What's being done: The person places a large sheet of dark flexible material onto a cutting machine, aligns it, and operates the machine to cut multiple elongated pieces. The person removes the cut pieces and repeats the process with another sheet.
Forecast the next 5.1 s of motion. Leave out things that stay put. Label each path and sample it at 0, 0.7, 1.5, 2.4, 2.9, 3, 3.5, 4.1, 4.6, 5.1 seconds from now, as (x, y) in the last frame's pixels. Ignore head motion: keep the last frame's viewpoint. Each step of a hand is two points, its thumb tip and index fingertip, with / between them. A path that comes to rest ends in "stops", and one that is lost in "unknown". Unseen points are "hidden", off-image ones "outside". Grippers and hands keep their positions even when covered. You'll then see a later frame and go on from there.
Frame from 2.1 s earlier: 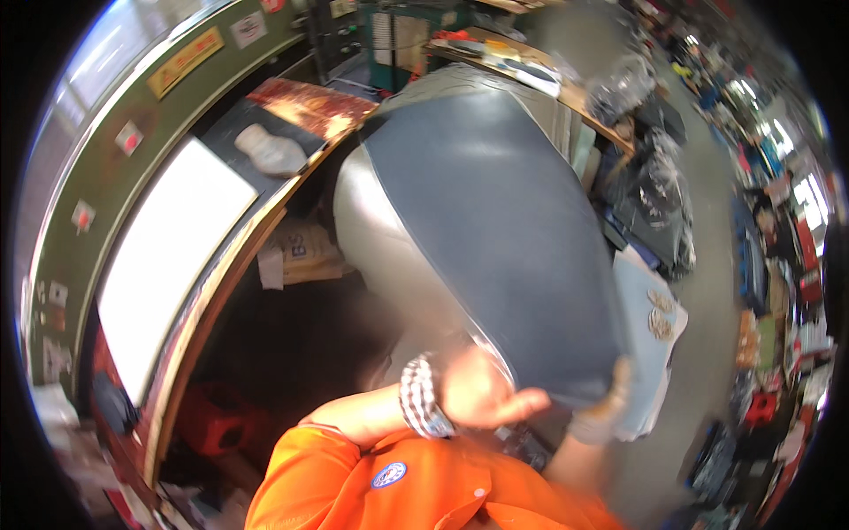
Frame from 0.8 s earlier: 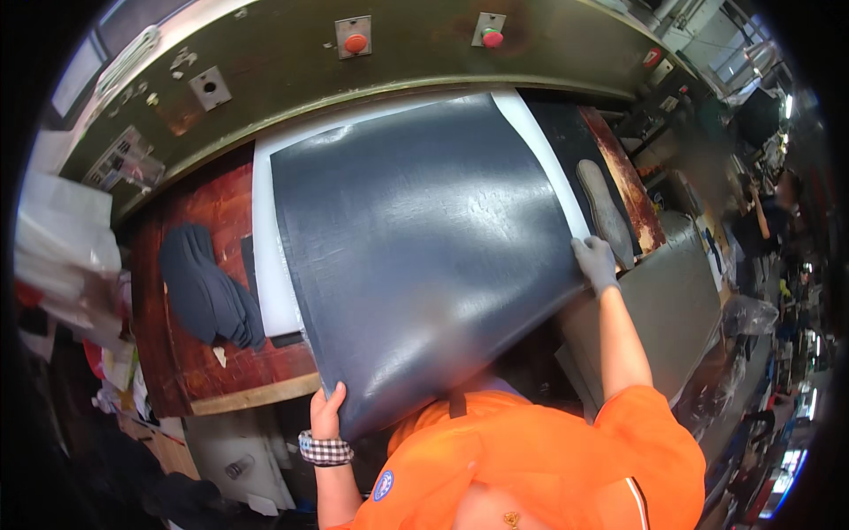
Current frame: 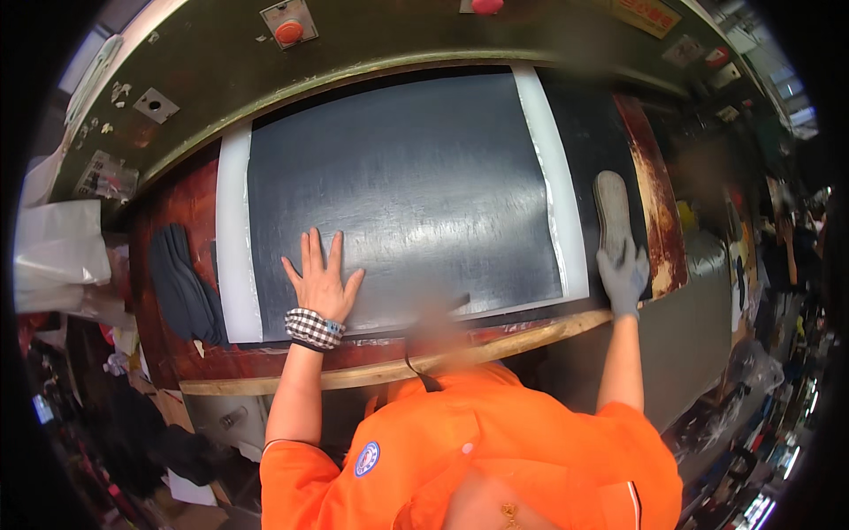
large dark rubber sheet: (402, 199) (394, 164) stops
sole-shaped cutting die: (613, 223) (488, 206) (285, 173) (281, 146) (279, 132) (279, 132) (276, 178) (316, 146) (318, 94) (318, 94)
red wooden sliding table with white cutting board: (405, 232) (405, 232) (350, 213) (344, 147) (341, 164) (335, 177) (304, 210) (320, 195) (335, 143) (341, 125)
left hand: (355, 272)/(334, 234) (289, 281)/(269, 255) (275, 221)/(265, 198) (270, 159)/(270, 158) (290, 221)/(286, 228) (284, 228)/(284, 232) (272, 271)/(266, 243) (267, 243)/(258, 216) (282, 197)/(279, 193) (282, 178)/(282, 178)
right hand: (601, 254)/(631, 233) (507, 270)/(520, 214) (293, 193)/(307, 151) (461, 61)/(513, 43) (425, 149)/(427, 150) (392, 124)/(398, 115) (296, 252)/(297, 181) (336, 212)/(337, 142) (476, 6)/(538, 1) (429, 113)/(437, 95)

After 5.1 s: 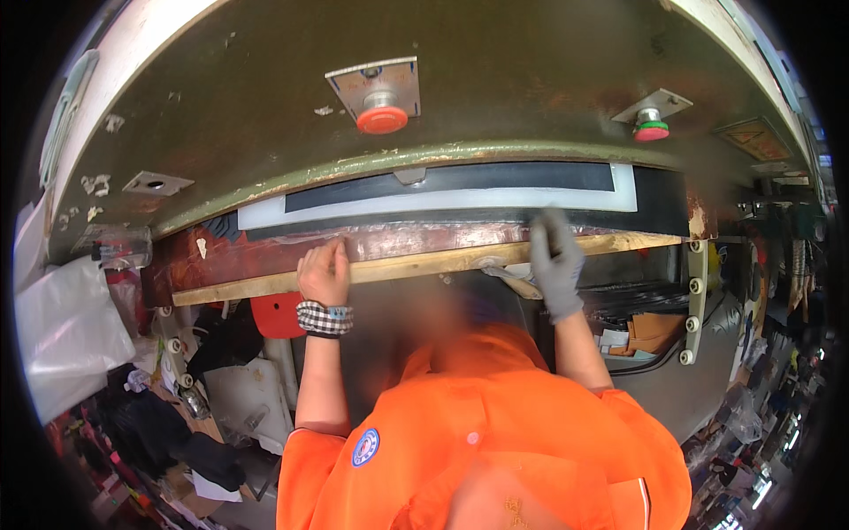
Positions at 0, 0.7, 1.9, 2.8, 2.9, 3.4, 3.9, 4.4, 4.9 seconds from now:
sole-shaped cutting die: (411, 175) (400, 232) (472, 182) (472, 182) (466, 194) (517, 267) (530, 215) (539, 163) (539, 163)
red wooden sliding table with white cutting board: (431, 219) (431, 292) (442, 225) (437, 262) (437, 274) (438, 312) (453, 278) (459, 211) (475, 206)
left hand: (341, 247)/(340, 245) (346, 309)/(334, 280) (361, 262)/(357, 254) (368, 304)/(365, 310) (352, 304)/(351, 303) (352, 346)/(345, 319) (337, 291)/(330, 264) (360, 247)/(359, 234) (359, 237)/(357, 236)
right hand: (535, 219)/(546, 195) (395, 309)/(409, 249) (600, 112)/(681, 128) (529, 251)/(547, 224) (479, 254)/(504, 206) (533, 357)/(554, 281) (520, 281)/(557, 221) (585, 108)/(674, 116) (531, 239)/(541, 219)

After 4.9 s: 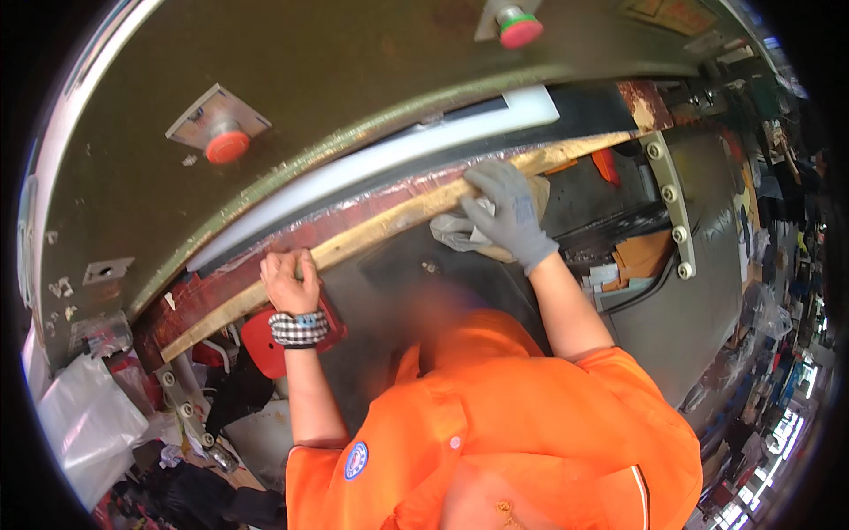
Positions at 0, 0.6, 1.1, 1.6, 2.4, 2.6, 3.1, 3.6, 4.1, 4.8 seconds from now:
large dark rubber sheet: (411, 129) (411, 129) (400, 274) (385, 257) (385, 257) (361, 194) (379, 245) (406, 302) (475, 297) (466, 294)
sole-shaped cutting die: (431, 119) (447, 169) (507, 195) (493, 171) (471, 136) (467, 130) (467, 130) (499, 186) (584, 244) (616, 287)
red wooden sliding table with white cutting board: (391, 185) (414, 265) (426, 299) (405, 286) (378, 202) (379, 205) (398, 267) (411, 253) stops
bunch of dark cut sole pieces: hidden hidden hidden hidden hidden hidden hidden (475, 351) (541, 406) (569, 362)
left hand: (303, 253)/(302, 253) (318, 317)/(314, 310) (366, 376)/(353, 350) (333, 369)/(320, 351) (289, 260)/(288, 267) (293, 257)/(291, 255) (342, 353)/(334, 337) (438, 371)/(436, 354) (461, 401)/(478, 362) (490, 351)/(536, 322)
right hand: (466, 198)/(469, 174) (454, 239)/(460, 173) (505, 301)/(539, 219) (491, 252)/(537, 196) (491, 81)/(560, 45) (491, 148)/(507, 161) (535, 250)/(549, 272) (511, 292)/(542, 236) (594, 324)/(620, 288) (568, 355)/(547, 338)

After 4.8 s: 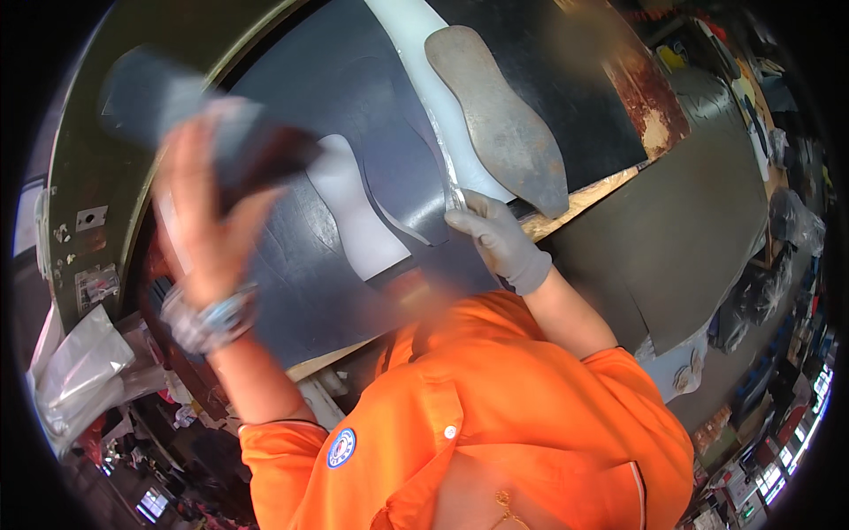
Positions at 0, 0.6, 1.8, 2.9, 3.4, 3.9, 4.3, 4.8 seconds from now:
large dark rubber sheet: (332, 172) (358, 201) (325, 202) (328, 172) (315, 165) (285, 182) (250, 180) (250, 180)
sole-shaped cutting die: (501, 119) (501, 119) (501, 119) (501, 100) (490, 104) (271, 178) (202, 241) (197, 208)
red wooden sliding table with white cutting board: (391, 199) (391, 199) (391, 199) (391, 199) (391, 199) (391, 199) (391, 199) (240, 227)
bunch of dark cut sole pieces: (212, 126) (264, 228) (179, 269) (219, 372) (157, 286) stops
left hand: (263, 181)/(218, 114) (220, 247)/(228, 218) (200, 318)/(167, 302) (219, 366)/(210, 352) (222, 244)/(205, 225) (260, 283)/(231, 270) (250, 289)/(219, 275) (225, 248)/(199, 232)
right hand: (449, 213)/(430, 202) (514, 218)/(521, 199) (349, 315)/(362, 321) (538, 160)/(556, 114) (533, 189)/(535, 109) (323, 262)/(341, 141) (243, 283)/(213, 240) (228, 238)/(205, 189)

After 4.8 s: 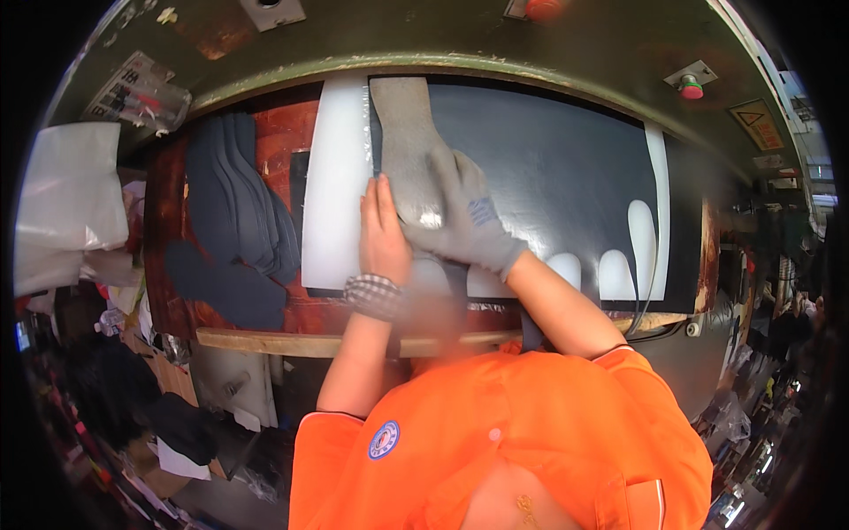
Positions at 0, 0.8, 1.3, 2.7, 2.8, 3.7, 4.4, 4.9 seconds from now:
large dark rubber sheet: (517, 185) (514, 113) (514, 125) (506, 138) (503, 135) (516, 133) (489, 194) (496, 164)
sole-shaped cutting die: (413, 152) (465, 110) (495, 89) (495, 89) (495, 89) (495, 89) (528, 157) (533, 130)
red wooden sliding table with white cutting board: (444, 219) (445, 185) (437, 146) (449, 197) (452, 192) (483, 166) (477, 210) (486, 178)
left hand: (390, 216)/(380, 174) (376, 139)/(366, 154) (396, 186)/(390, 199) (380, 197)/(372, 202) (379, 182)/(371, 190) (348, 181)/(352, 196) (373, 307)/(375, 310) (367, 249)/(369, 256)
right hand: (421, 217)/(450, 148) (652, 128)/(682, 130) (651, 166)/(650, 166) (608, 61)/(665, 69) (639, 52)/(692, 78) (640, 203)/(641, 206) (546, 242)/(557, 171) (538, 186)/(566, 125)

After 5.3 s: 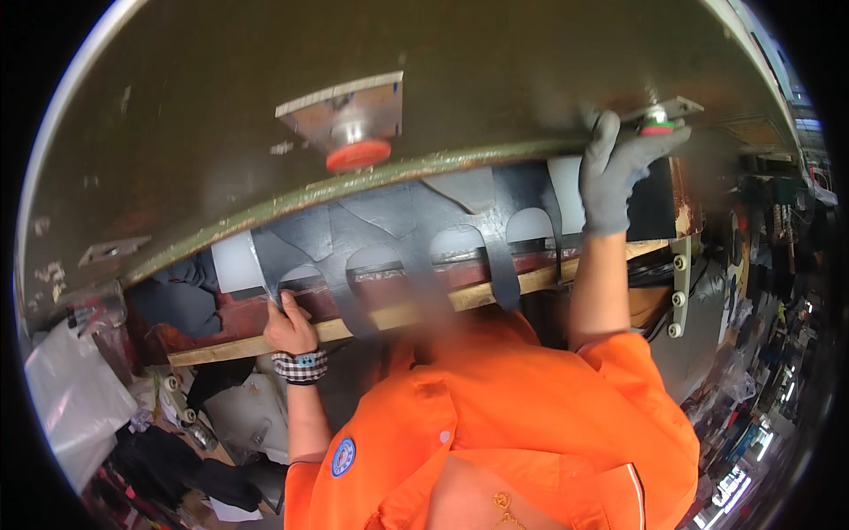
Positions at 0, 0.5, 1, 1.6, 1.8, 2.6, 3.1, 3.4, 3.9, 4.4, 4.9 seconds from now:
large dark rubber sheet: (405, 215) (399, 197) (410, 245) (418, 282) (421, 280) (389, 212) (422, 214) (412, 241) (415, 267) (407, 262) (391, 234)
sole-shaped cutting die: (463, 188) (463, 188) (463, 188) (506, 253) (507, 239) (507, 165) (507, 165) (507, 165) (553, 261) (555, 223) hidden
red wooden sliding table with white cutting board: (405, 252) (406, 232) (417, 291) (429, 329) (429, 329) (431, 237) (433, 249) (441, 287) (456, 325) (456, 298) (457, 253)
left hand: (282, 291)/(291, 296) (258, 261)/(268, 267) (276, 345)/(287, 341) (319, 405)/(318, 399) (318, 401)/(318, 396) (246, 255)/(250, 262) (243, 280)/(254, 285) (268, 346)/(274, 340) (304, 404)/(299, 394) (295, 384)/(286, 374) (250, 288)/(248, 288)
right hand: (596, 111)/(681, 127) (553, 198)/(560, 190) (553, 276)/(569, 255) (513, 346)/(543, 279) (513, 320)/(543, 268) (573, 123)/(658, 124) (585, 226)/(576, 243) (571, 285)/(591, 262) (558, 345)/(582, 278) (581, 287)/(614, 256) (652, 95)/(699, 110)

